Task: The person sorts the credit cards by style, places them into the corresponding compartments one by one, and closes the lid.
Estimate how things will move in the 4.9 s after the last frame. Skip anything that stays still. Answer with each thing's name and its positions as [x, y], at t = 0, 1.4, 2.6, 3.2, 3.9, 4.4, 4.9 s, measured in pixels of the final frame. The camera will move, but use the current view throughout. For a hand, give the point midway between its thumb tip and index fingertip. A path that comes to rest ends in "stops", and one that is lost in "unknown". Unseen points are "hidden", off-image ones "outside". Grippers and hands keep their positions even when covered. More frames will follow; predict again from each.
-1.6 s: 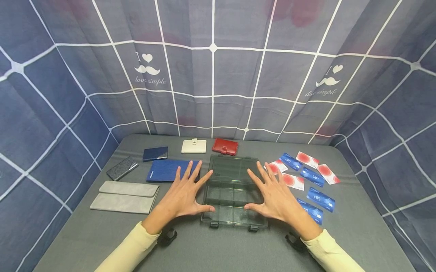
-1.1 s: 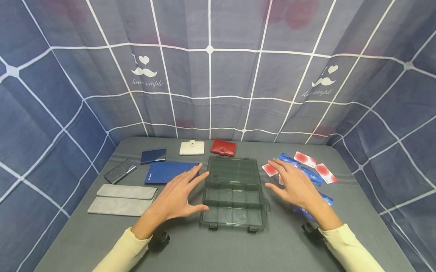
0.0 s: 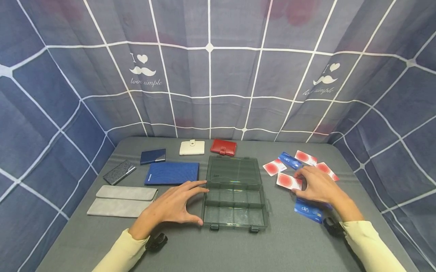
red and white card: [290, 182] [218, 194] [218, 194] [218, 194] [218, 194] [218, 194] hidden
red and white card: [275, 167] [275, 167] [274, 167] [276, 169] [267, 173] [239, 190] [218, 193]
right hand: [295, 187] [220, 195] [278, 166] [283, 173] [275, 176] [246, 192] [225, 194]

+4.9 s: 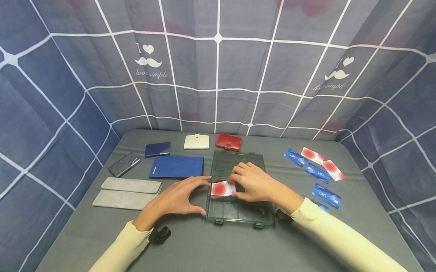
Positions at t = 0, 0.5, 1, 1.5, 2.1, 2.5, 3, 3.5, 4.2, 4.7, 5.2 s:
red and white card: [334, 170] [334, 170] [334, 170] [335, 170] [334, 171] [330, 170] [302, 166] [262, 177] [226, 189] stops
right hand: [230, 190] [268, 166] [324, 165] [336, 172] [340, 176] [335, 175] [307, 170] [266, 181] [231, 191] [233, 184] [294, 157]

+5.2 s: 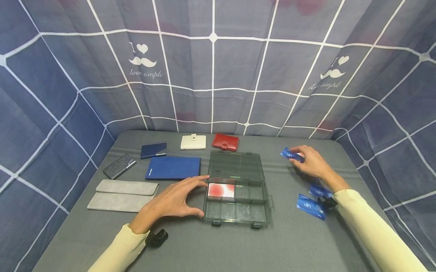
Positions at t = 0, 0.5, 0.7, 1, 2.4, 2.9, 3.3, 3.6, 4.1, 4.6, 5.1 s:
red and white card: [309, 154] [309, 154] [309, 154] [309, 154] [232, 186] [220, 189] stops
blue VIP card: [314, 171] [314, 171] [314, 171] [314, 171] [314, 171] [314, 171] [314, 171] [314, 171] [315, 170] [315, 170] [270, 180]
right hand: [291, 156] [314, 156] [315, 156] [315, 158] [236, 188] [222, 192] [246, 178] [295, 170] [321, 175] [319, 174] [275, 183]

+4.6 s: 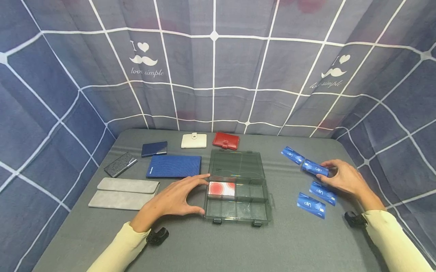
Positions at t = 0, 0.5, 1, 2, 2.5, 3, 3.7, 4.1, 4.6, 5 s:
blue VIP card: [315, 168] [271, 179] [226, 206] [221, 209] [221, 209] [221, 209] [221, 209] [221, 209] hidden hidden
blue VIP card: [323, 193] [323, 193] [323, 193] [323, 193] [323, 192] [323, 192] [283, 186] [243, 200] [224, 205] [219, 206]
right hand: [320, 173] [275, 182] [231, 208] [284, 185] [323, 195] [331, 199] [287, 190] [249, 203] [227, 208] [221, 210]

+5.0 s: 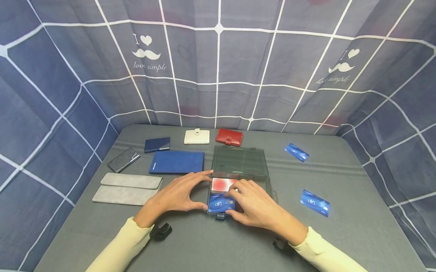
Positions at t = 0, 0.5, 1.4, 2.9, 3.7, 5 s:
blue VIP card: [315, 203] [315, 203] [314, 202] [277, 196] [228, 203] [231, 207]
right hand: [224, 207] [246, 196] [309, 203] [281, 199] [230, 205] [279, 156]

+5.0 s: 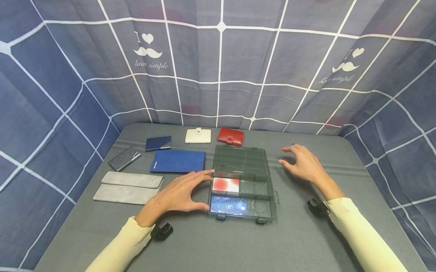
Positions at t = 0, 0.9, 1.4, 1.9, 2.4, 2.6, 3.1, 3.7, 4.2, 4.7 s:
blue VIP card: hidden [299, 153] [298, 154] [281, 157] [248, 189] [240, 200] [226, 203] stops
left hand: [209, 196] [210, 196] [209, 197] [209, 197] [210, 197] [210, 197] [210, 196] [210, 196] [211, 169] [212, 160]
right hand: [281, 156] [305, 156] [304, 158] [287, 161] [256, 193] [247, 203] [233, 209] [248, 190] [270, 164] [275, 159]

